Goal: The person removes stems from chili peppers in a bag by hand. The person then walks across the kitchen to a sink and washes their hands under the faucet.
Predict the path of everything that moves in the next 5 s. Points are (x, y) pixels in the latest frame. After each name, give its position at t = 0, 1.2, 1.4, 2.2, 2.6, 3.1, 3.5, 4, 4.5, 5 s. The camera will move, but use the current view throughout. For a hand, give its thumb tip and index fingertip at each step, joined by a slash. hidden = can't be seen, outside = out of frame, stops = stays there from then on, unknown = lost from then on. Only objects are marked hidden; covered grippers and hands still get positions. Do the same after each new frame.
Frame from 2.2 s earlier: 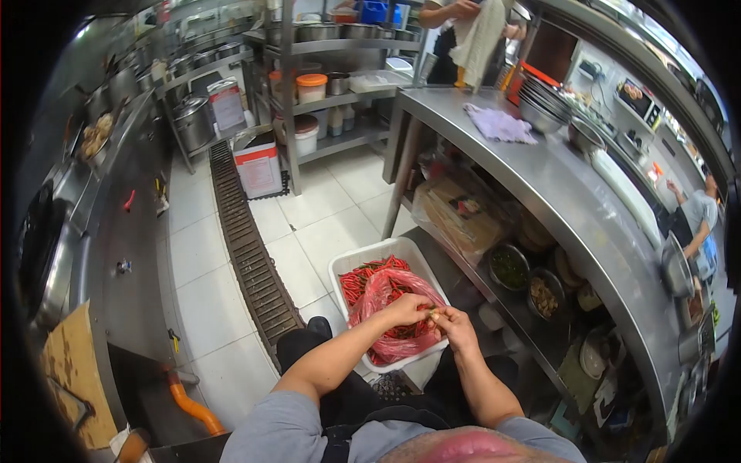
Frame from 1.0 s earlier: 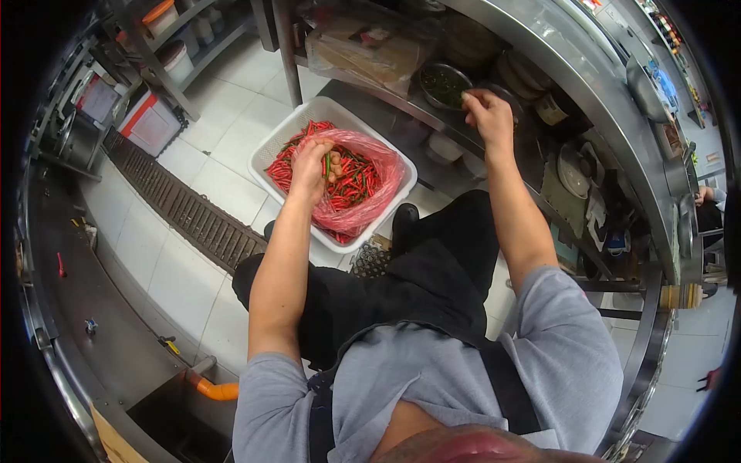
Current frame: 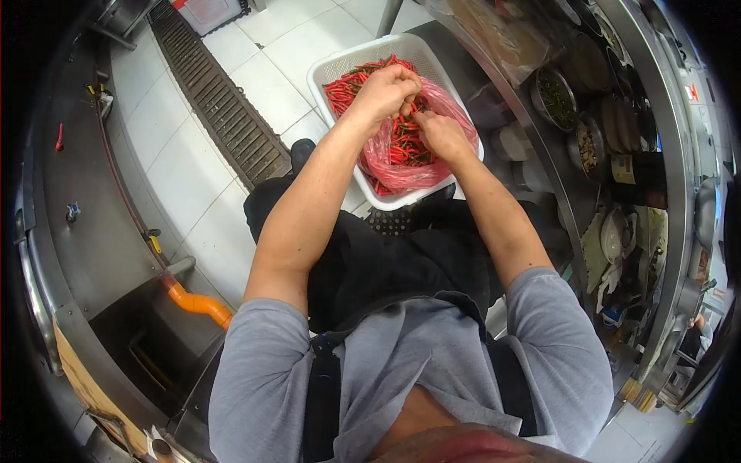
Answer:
handful of red and green chili peppers: (408, 102) (430, 119) (423, 130) (420, 147) (424, 132) (420, 119) (426, 127) (423, 117) (406, 103) (409, 103)
red chili pepper: hidden hidden hidden (442, 149) (449, 129) (459, 108) (443, 119) hidden hidden hidden
left hand: (419, 82)/(419, 84) (447, 124)/(441, 118) (442, 123)/(434, 126) (437, 141)/(430, 144) (447, 112)/(439, 121) (432, 95)/(436, 104) (446, 109)/(445, 113) (434, 96)/(442, 104) (422, 76)/(422, 82) (424, 83)/(422, 88)
right hand: (424, 126)/(421, 120) (439, 130)/(437, 137) (458, 133)/(466, 113) (455, 151)/(454, 149) (451, 142)/(446, 140) (460, 125)/(453, 131) (448, 136)/(444, 134) (500, 122)/(499, 113) (485, 121)/(483, 111) (432, 136)/(434, 131)

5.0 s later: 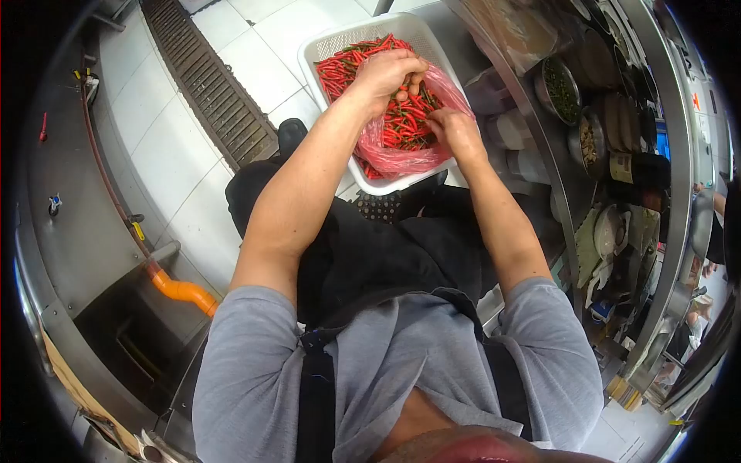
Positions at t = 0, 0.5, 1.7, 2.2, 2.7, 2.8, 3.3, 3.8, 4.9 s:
handful of red and green chili peppers: (408, 83) hidden hidden hidden (430, 112) (429, 113) (425, 121) (426, 126) (421, 126)
red chili pepper: hidden (468, 109) (464, 101) (460, 112) (458, 103) (457, 103) (444, 107) (450, 117) (447, 112)
left hand: (426, 63)/(422, 68) (435, 88)/(429, 93) (453, 117)/(452, 119) (453, 120)/(451, 121) (453, 91)/(454, 95) (451, 92)/(451, 95) (451, 96)/(455, 101) (451, 115)/(451, 116) (452, 114)/(447, 114)
right hand: (429, 119)/(431, 114) (466, 120)/(462, 123) (469, 120)/(466, 116) (465, 125)/(459, 127) (462, 125)/(454, 123) (462, 120)/(456, 121) (453, 123)/(444, 118) (449, 139)/(446, 131) (449, 129)/(441, 130)

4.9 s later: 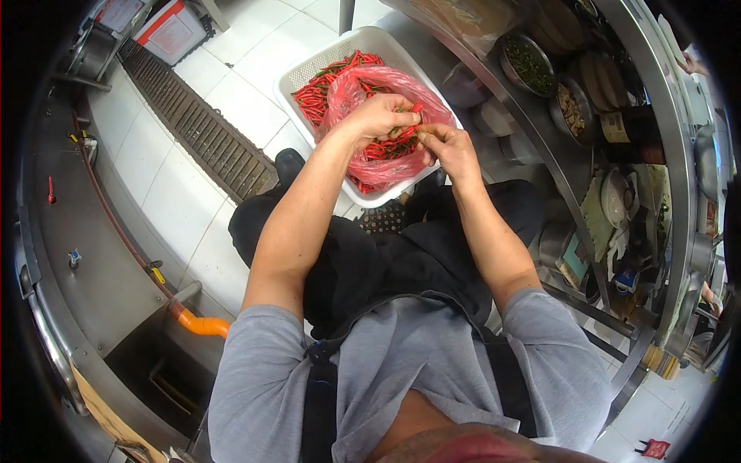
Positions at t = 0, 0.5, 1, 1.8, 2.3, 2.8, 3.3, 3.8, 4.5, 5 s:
handful of red and green chili peppers: (394, 133) (387, 132) (385, 141) (382, 90) (400, 94) (401, 100) (390, 115) (386, 114) (373, 96) (377, 96)
red chili pepper: (416, 115) (411, 117) (403, 141) hidden hidden hidden hidden hidden hidden hidden
left hand: (420, 115)/(416, 116) (415, 112)/(410, 117) (410, 135)/(401, 139) (399, 84)/(397, 92) (415, 94)/(417, 89) (417, 99)/(420, 94) (408, 96)/(412, 98) (403, 93)/(407, 94) (388, 77)/(389, 75) (392, 76)/(392, 75)
right hand: (422, 130)/(415, 133) (418, 137)/(412, 128) (419, 150)/(405, 141) (540, 55)/(540, 49) (421, 116)/(417, 115) (432, 116)/(418, 119) (433, 141)/(424, 124) (529, 54)/(534, 43) (499, 143)/(501, 137) (500, 142)/(501, 138)

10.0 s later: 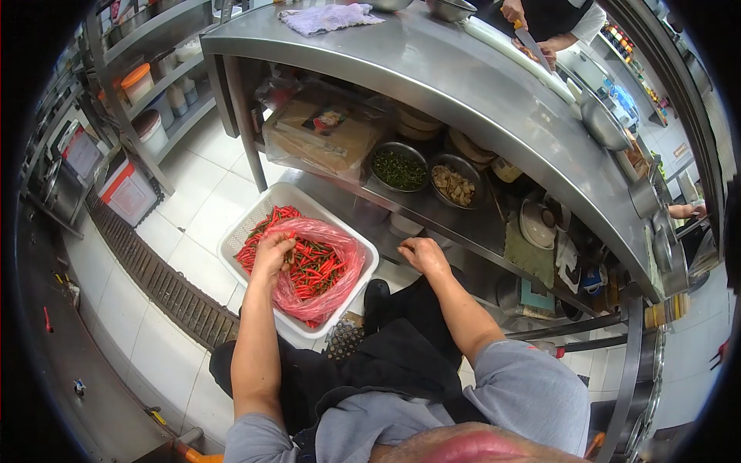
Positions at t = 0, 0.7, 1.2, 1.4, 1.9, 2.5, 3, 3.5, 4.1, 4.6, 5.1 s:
handful of red and green chili peppers: (287, 253) (288, 254) (283, 252) (251, 238) hidden hidden hidden hidden hidden hidden hidden
red chili pepper: hidden hidden hidden hidden hidden hidden (319, 253) (318, 257) (313, 262) (276, 251) hidden
left hand: (293, 237)/(294, 235) (293, 237)/(294, 236) (286, 233)/(289, 232) (252, 221)/(254, 216) (239, 217)/(236, 208) (279, 248)/(278, 236) (316, 244)/(318, 246) (314, 243)/(319, 253) (311, 252)/(315, 257) (276, 233)/(282, 232) (285, 239)/(289, 237)
right hand: (402, 247)/(404, 242) (402, 247)/(405, 242) (404, 246)/(406, 241) (401, 247)/(403, 243) (398, 246)/(402, 242) (308, 258)/(314, 254) (324, 249)/(324, 247) (329, 267)/(324, 258) (336, 278)/(324, 271) (393, 160)/(395, 151) (326, 272)/(325, 265)

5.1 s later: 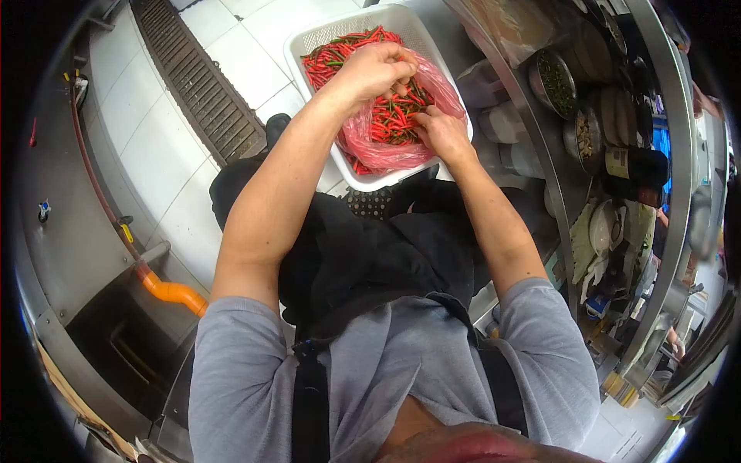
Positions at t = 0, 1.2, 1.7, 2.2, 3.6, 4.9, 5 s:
red chili pepper: hidden (456, 108) (438, 103) (448, 102) (423, 131) hidden hidden
left hand: (415, 64)/(416, 65) (426, 87)/(423, 88) (438, 89)/(436, 89) (446, 88)/(445, 85) (441, 113)/(429, 122) (409, 76)/(406, 77) (414, 91)/(413, 93)
right hand: (416, 126)/(418, 117) (473, 101)/(470, 98) (444, 117)/(440, 115) (450, 114)/(443, 121) (430, 174)/(420, 162) (444, 115)/(443, 120) (456, 112)/(454, 115)

